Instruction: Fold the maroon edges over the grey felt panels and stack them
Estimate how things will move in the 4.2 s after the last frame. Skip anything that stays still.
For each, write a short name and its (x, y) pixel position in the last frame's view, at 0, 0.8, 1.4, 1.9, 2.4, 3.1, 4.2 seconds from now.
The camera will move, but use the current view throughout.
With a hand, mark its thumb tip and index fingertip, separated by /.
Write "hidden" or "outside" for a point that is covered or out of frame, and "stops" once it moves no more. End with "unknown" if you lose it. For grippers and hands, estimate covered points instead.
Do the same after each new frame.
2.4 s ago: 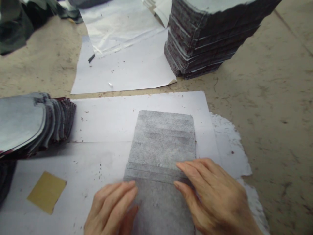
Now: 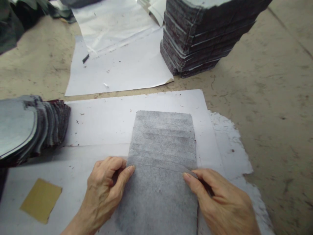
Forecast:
staggered bunch of grey felt panels: (160, 175) (161, 175) (160, 177) (160, 176) (162, 166) (161, 161) (161, 163)
left hand: (131, 168)/(123, 176) (126, 170)/(121, 160) (134, 174)/(123, 179) (129, 171)/(122, 181) (127, 166)/(123, 150) (137, 150)/(136, 140) (132, 158)/(127, 162)
right hand: (190, 175)/(191, 180) (191, 179)/(203, 168) (191, 186)/(192, 188) (191, 184)/(194, 193) unknown

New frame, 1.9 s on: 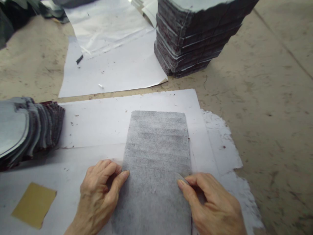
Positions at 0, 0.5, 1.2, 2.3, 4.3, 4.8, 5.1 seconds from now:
staggered bunch of grey felt panels: (155, 175) (156, 164) (156, 160) (156, 162) (156, 159) (156, 156) (156, 153)
left hand: (125, 171)/(117, 181) (122, 166)/(118, 151) (133, 150)/(131, 140) (128, 158)/(123, 163) (127, 162)/(123, 167) unknown

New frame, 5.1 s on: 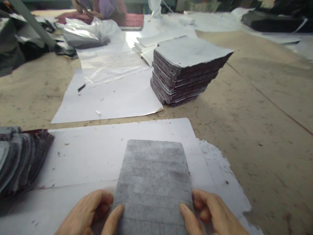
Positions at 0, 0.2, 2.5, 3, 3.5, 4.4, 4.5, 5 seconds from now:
staggered bunch of grey felt panels: (154, 194) (154, 192) (156, 224) outside hidden hidden outside outside

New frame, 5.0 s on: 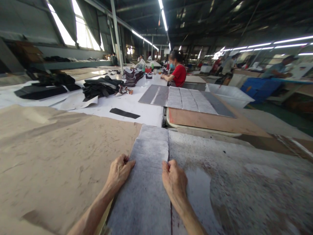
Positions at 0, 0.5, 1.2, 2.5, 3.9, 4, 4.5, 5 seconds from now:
staggered bunch of grey felt panels: (146, 183) (146, 183) (148, 171) (145, 185) (146, 191) (146, 189) (147, 190) (148, 194)
left hand: (132, 161)/(130, 164) (132, 161)/(130, 164) (132, 161)/(130, 164) (134, 159)/(130, 162) (154, 202)/(148, 176) (154, 203)/(148, 176) (154, 203)/(149, 176) (145, 196)/(140, 174)
right hand: (166, 163)/(167, 168) (167, 164)/(167, 168) (170, 165)/(168, 168) (166, 164)/(169, 169) (160, 179)/(161, 179) (159, 176)/(162, 180) (160, 174)/(163, 181) (163, 178)/(164, 179)

